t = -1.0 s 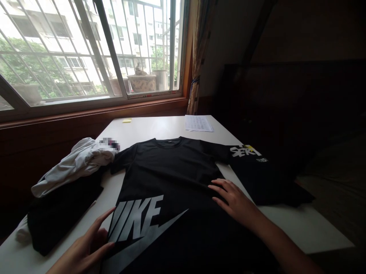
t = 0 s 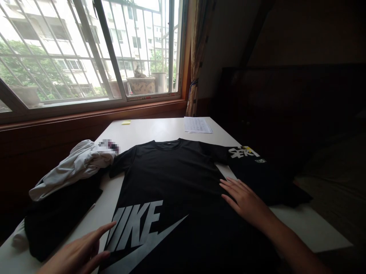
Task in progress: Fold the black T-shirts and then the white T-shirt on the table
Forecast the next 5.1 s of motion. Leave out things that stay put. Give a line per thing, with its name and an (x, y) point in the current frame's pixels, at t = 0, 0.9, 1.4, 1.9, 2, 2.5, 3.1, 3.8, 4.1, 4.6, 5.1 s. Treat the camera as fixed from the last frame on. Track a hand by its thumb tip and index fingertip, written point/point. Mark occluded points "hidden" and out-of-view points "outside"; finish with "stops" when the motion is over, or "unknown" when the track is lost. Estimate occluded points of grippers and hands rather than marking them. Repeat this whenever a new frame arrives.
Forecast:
right hand: (223, 196)/(216, 184) (180, 166)/(182, 157) (195, 153)/(200, 149) (198, 155)/(204, 149) (199, 155)/(205, 150) (173, 155)/(176, 148) (179, 147)/(183, 142) (182, 146)/(186, 140) (193, 146)/(198, 141) (200, 146)/(202, 141) (199, 144)/(202, 140)

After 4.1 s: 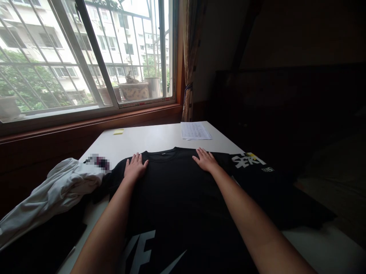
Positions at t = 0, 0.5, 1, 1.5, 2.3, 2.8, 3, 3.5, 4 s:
right hand: (193, 156)/(197, 149) (200, 155)/(202, 150) (200, 153)/(201, 148) (198, 150)/(200, 146) (197, 147)/(199, 143) (196, 147)/(198, 142) (196, 147)/(198, 142) (188, 168)/(185, 158) (192, 176)/(188, 165)

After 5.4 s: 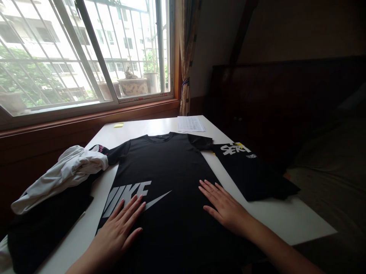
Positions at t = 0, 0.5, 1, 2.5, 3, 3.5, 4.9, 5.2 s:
black Nike T-shirt: (164, 180) (164, 180) (164, 180) (164, 191) (169, 205) (171, 215) (172, 212) (172, 212)
left hand: (139, 230)/(147, 205) (132, 239)/(137, 214) (132, 244)/(136, 217) unknown

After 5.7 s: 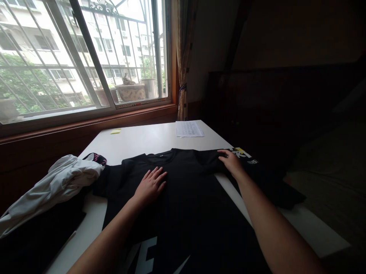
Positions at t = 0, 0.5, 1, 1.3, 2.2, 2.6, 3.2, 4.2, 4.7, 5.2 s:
left hand: (165, 183)/(168, 173) (185, 182)/(188, 173) (196, 163)/(197, 156) (194, 160)/(195, 153) (185, 151)/(188, 149) (197, 163)/(199, 156) (192, 157)/(192, 150) (109, 186)/(111, 177) (103, 181)/(106, 171) (102, 180)/(100, 172)
right hand: (219, 157)/(218, 151) (219, 152)/(214, 147) (212, 155)/(204, 149) (203, 157)/(199, 149) (208, 176)/(207, 170) (209, 176)/(210, 174) (210, 177)/(209, 177) (206, 175)/(213, 177) (170, 176)/(168, 173) (130, 181)/(127, 171)

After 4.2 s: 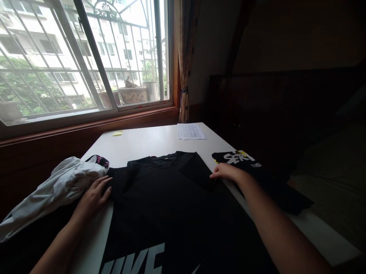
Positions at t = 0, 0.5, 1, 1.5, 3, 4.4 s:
black Nike T-shirt: (177, 231) (174, 233) (171, 233) (179, 233) (184, 235) (184, 234)
left hand: (111, 189)/(114, 180) (106, 184)/(109, 174) (105, 184)/(104, 175) (106, 185)/(103, 178) (125, 204)/(126, 186) (122, 207)/(131, 205)
right hand: (210, 178)/(217, 180) (173, 180)/(171, 176) (132, 184)/(129, 174) (135, 191)/(133, 179) (147, 172)/(147, 165) (135, 169)/(136, 161)

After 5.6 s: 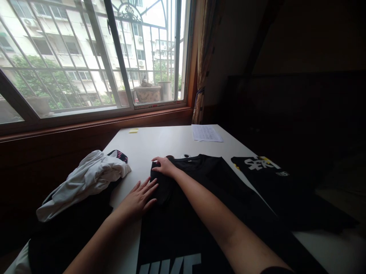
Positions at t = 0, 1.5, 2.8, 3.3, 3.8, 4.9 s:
left hand: (156, 200)/(160, 185) (159, 206)/(163, 190) (153, 204)/(151, 211) (156, 200)/(164, 189) (153, 198)/(159, 187) (160, 197)/(164, 189)
right hand: (153, 169)/(152, 161) (157, 172)/(154, 167) (157, 174)/(152, 168) (206, 162)/(201, 155) (211, 177)/(210, 166) (211, 176)/(210, 166)

